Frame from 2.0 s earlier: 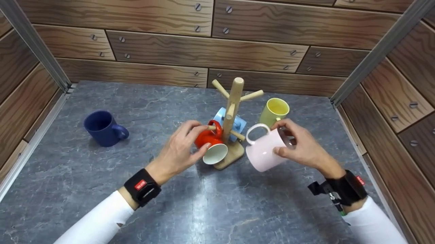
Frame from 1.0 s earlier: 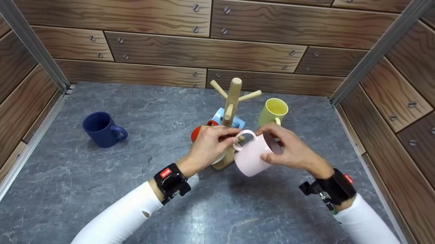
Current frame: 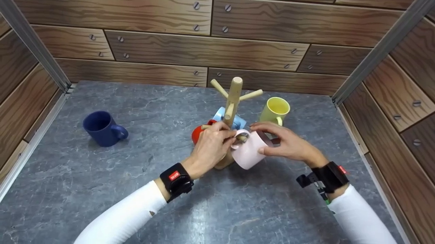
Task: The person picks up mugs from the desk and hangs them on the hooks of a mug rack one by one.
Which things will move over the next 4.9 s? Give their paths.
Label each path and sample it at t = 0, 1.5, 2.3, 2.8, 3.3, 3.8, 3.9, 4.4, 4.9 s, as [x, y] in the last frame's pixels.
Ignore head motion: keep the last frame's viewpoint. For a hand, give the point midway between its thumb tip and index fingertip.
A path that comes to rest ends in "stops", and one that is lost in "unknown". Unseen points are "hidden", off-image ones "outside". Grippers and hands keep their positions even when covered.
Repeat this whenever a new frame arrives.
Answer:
pink mug: [249, 150] [239, 151] [235, 153] stops
left hand: [242, 139] [239, 138] [203, 131] [164, 125] [136, 122] [128, 123] [127, 123] [126, 126] [131, 120]
right hand: [260, 143] [251, 140] [270, 133] [271, 134] [272, 135] [272, 138] [272, 138] [273, 138] [276, 132]

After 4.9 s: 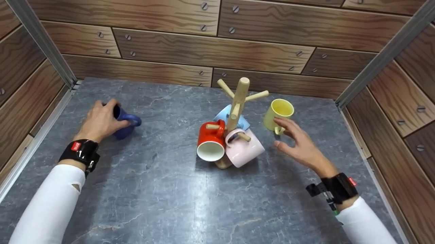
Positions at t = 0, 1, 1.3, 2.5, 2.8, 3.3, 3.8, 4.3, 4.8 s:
dark blue mug: [123, 123] [181, 127] [190, 133] [214, 139] [218, 137] [224, 133] [225, 129] [227, 129] [229, 130]
left hand: [136, 118] [187, 119] [196, 124] [214, 122] [217, 119] [224, 115] [223, 115] [224, 117] [224, 119]
right hand: [280, 134] [264, 141] [248, 144] [239, 135] [243, 132] [249, 127] [250, 123] [252, 121] [254, 120]

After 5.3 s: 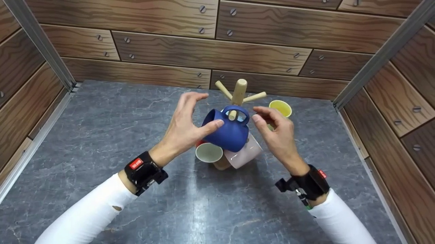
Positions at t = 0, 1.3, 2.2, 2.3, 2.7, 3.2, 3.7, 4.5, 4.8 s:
pink mug: [244, 153] [244, 153] [244, 153] [244, 153] [236, 156] [233, 157] [232, 157] [221, 156] [214, 155]
dark blue mug: [227, 130] [227, 130] [227, 130] [227, 130] [228, 132] [222, 129] [222, 128] [214, 119] [210, 112]
wooden mug rack: [238, 100] [238, 100] [237, 98] [237, 98] [238, 101] [239, 103] [238, 103] [235, 111] [230, 113]
red mug with white inside: [208, 151] [208, 151] [208, 151] [208, 151] [205, 148] [203, 144] [202, 143] [200, 133] [202, 133]
light blue mug: hidden hidden hidden hidden [248, 128] [248, 129] [248, 129] [246, 137] [243, 141]
left hand: [221, 113] [242, 123] [240, 122] [240, 121] [236, 118] [230, 116] [230, 116] [222, 105] [217, 100]
right hand: [260, 116] [246, 87] [247, 87] [246, 87] [248, 88] [249, 90] [249, 90] [246, 90] [243, 90]

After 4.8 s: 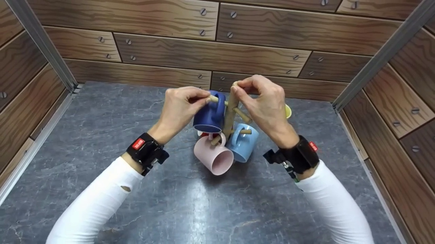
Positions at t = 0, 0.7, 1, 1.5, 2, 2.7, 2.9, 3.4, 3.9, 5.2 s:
pink mug: [214, 155] [207, 148] stops
yellow mug: [287, 112] [287, 112] [287, 112] [287, 112] [287, 112] [287, 112] [287, 112] [273, 120] [275, 118] [271, 137]
red mug with white inside: [203, 134] [231, 126] [231, 126] [231, 126] [231, 126] [231, 126] [231, 126] [231, 126] [231, 126] hidden
left hand: [217, 101] [212, 96] [191, 100] [173, 116] [160, 127] [156, 132] [155, 133] [156, 134] [158, 133] [185, 123]
right hand: [242, 91] [260, 85] [284, 89] [279, 102] [277, 104] [272, 108] [272, 110] [277, 113] [283, 110] [287, 125]

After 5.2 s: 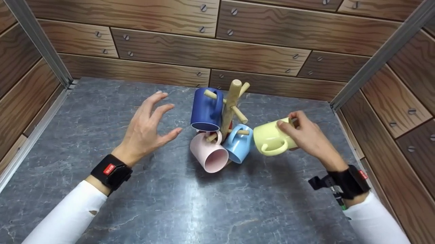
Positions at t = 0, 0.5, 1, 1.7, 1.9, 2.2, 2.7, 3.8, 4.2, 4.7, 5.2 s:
yellow mug: [274, 138] [269, 141] [261, 144] [256, 143] [256, 142] [253, 139] [250, 135] [247, 130] [246, 131] stops
left hand: [184, 121] [217, 144] [249, 158] [249, 161] [247, 160] [244, 154] [242, 148] [238, 130] [235, 127] [236, 125] [234, 123]
right hand: [287, 124] [282, 128] [273, 132] [265, 130] [265, 130] [265, 130] [266, 126] [262, 116] [259, 116] stops

